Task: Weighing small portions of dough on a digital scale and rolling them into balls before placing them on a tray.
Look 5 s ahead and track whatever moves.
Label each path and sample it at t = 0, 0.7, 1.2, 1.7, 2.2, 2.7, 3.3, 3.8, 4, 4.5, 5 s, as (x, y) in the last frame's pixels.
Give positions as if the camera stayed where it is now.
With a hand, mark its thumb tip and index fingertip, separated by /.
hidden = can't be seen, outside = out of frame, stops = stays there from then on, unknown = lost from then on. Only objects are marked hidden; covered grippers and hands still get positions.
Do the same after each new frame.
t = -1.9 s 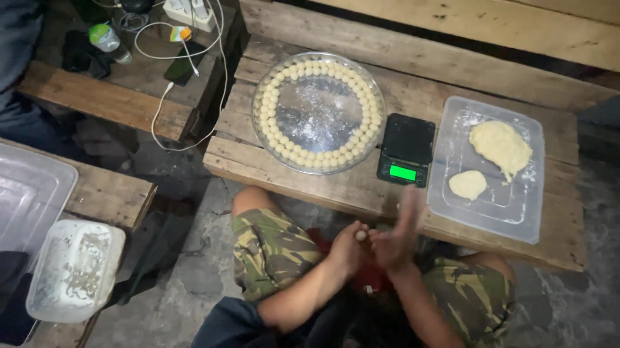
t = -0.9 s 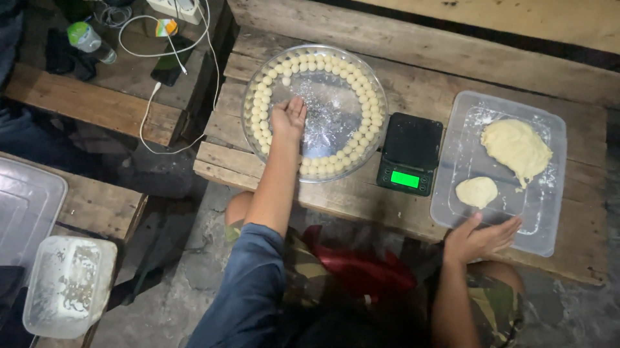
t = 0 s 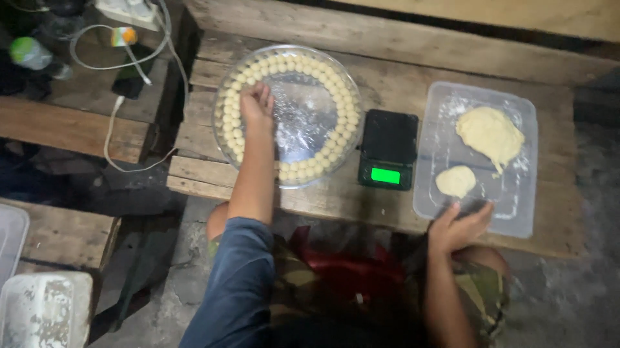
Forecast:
small dough portion: hidden hidden hidden hidden hidden hidden (478, 210) (387, 229) (379, 234) (374, 236) (372, 235)
left hand: (258, 88)/(256, 83) (380, 254)/(381, 250) (433, 232)/(452, 207) (441, 223)/(452, 193) (447, 228)/(450, 191) (446, 225)/(451, 193) (433, 216)/(442, 187) (394, 233)/(390, 228) (384, 241)/(383, 235) (375, 239)/(374, 233) (377, 236)/(376, 235)
right hand: (458, 205)/(491, 203) (446, 199)/(475, 196) (447, 191)/(456, 187) (457, 198)/(460, 196) (452, 196)/(455, 198) (454, 198)/(457, 195) (483, 218)/(491, 205) (396, 236)/(411, 218) (379, 241)/(388, 226) (378, 235)/(380, 230) (378, 237)/(379, 232)

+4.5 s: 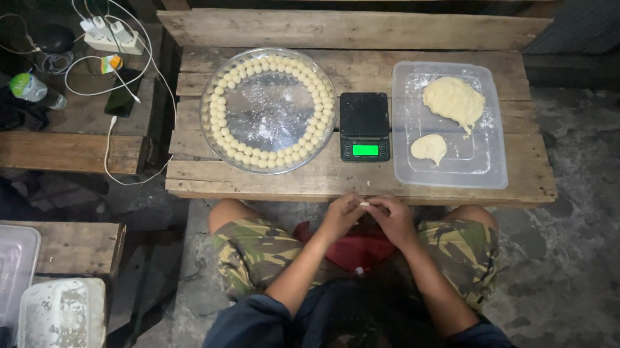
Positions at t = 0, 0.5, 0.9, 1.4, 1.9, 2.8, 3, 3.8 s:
small dough portion: (364, 204) (362, 204) (358, 198) (363, 199) (371, 114) (369, 121) stops
left hand: (366, 207)/(365, 203) (367, 203)/(366, 203) (359, 197)/(361, 196) (348, 189)/(346, 176) (332, 184)/(324, 167) (330, 183)/(337, 183) (331, 183)/(338, 183) (340, 186)/(343, 185)
right hand: (367, 201)/(368, 197) (368, 205)/(369, 202) (368, 202)/(368, 199) (371, 199)/(370, 200) (365, 128)/(378, 122) (436, 153)/(446, 145) (444, 150)/(451, 144) (430, 132)/(437, 123)

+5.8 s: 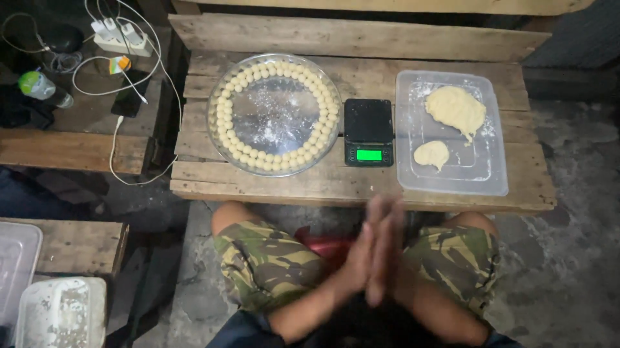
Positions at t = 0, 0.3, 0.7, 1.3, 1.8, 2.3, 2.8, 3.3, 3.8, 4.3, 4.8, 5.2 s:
small dough portion: hidden hidden hidden hidden hidden (334, 217) (241, 98) (245, 104) hidden hidden hidden hidden
left hand: (367, 229)/(382, 206) (365, 225)/(388, 204) (363, 223)/(389, 198) (365, 207)/(383, 190) (370, 226)/(379, 198) (321, 201)/(332, 201) (243, 127)/(258, 119) (237, 110)/(234, 107) (242, 99)/(233, 97) (286, 101)/(287, 107) (436, 196)/(432, 193) (438, 195)/(432, 188)
right hand: (385, 279)/(400, 215) (384, 277)/(399, 215) (383, 270)/(402, 212) (376, 239)/(402, 192) (366, 266)/(374, 219) (404, 218)/(428, 180) (417, 195)/(435, 176) (416, 193)/(433, 178) (415, 193)/(427, 178) (457, 168)/(472, 162) (444, 130)/(466, 109) (457, 133)/(457, 131)

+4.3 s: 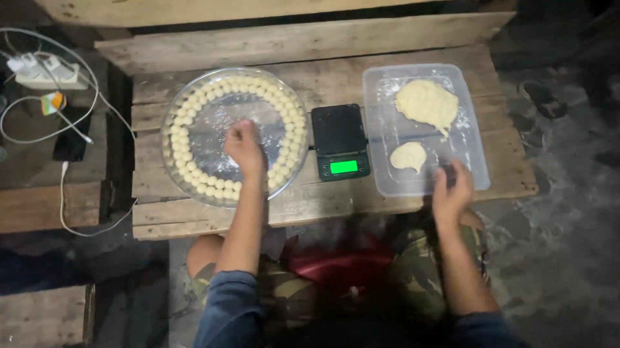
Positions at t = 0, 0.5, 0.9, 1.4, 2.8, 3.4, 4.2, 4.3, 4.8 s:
medium flat lump of dough: (408, 156) (408, 156) (408, 156) (408, 156) (403, 153) (400, 157) (401, 164) (402, 165) (471, 140)
left hand: (246, 121)/(249, 128) (419, 199)/(415, 197) (422, 196)/(415, 189) (417, 194)/(412, 186) (412, 194)/(409, 189) (410, 191)/(405, 189) stops
right hand: (438, 168)/(452, 159) (419, 125)/(439, 100) (433, 127)/(433, 124) (423, 122)/(428, 110) (405, 153)/(408, 138) (400, 170)/(399, 149) (403, 175)/(398, 156) (405, 177)/(400, 157) (469, 127)/(475, 129)

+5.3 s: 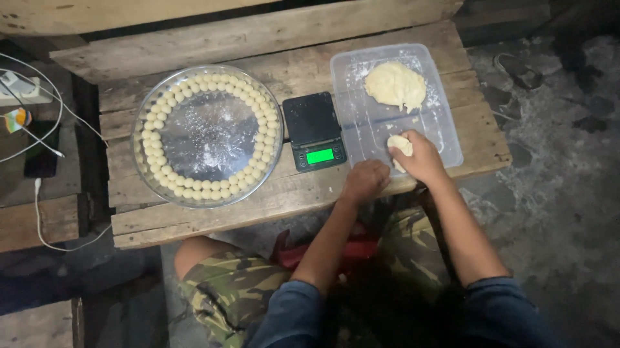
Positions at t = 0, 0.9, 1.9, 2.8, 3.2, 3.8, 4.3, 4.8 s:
medium flat lump of dough: (400, 149) (401, 124) (424, 145) (367, 219) (347, 220) (354, 237) (336, 235) (379, 228)
left hand: (389, 175)/(384, 176) (389, 177)/(385, 177) (387, 165)/(387, 163) (354, 212)/(357, 191) (354, 223)/(346, 199) (377, 268)/(351, 199) (337, 236)/(334, 217) (382, 252)/(346, 205)
right hand: (390, 150)/(401, 139) (392, 133)/(407, 118) (431, 124)/(431, 125) (355, 231)/(361, 200) (352, 226)/(344, 197) (350, 206)/(340, 202) (377, 245)/(345, 186) (399, 196)/(385, 211)

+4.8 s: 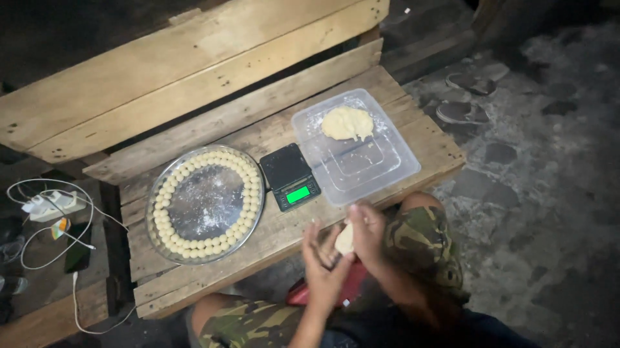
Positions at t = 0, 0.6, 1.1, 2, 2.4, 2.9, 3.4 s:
medium flat lump of dough: (346, 239) (328, 219) (342, 203) (346, 161) stops
small dough portion: hidden hidden hidden hidden (364, 182) (364, 169) (292, 166)
left hand: (351, 258)/(314, 226) (325, 216)/(317, 205) (348, 205)/(341, 196) (350, 189)/(352, 165) (359, 193)/(358, 167) (350, 209)/(350, 183) (310, 276)/(311, 265)
right hand: (356, 208)/(351, 224) (336, 215)/(341, 204) (350, 198)/(361, 185) (355, 175)/(357, 172) (360, 183)/(362, 180) (372, 169)/(368, 163) (292, 166)/(293, 167)

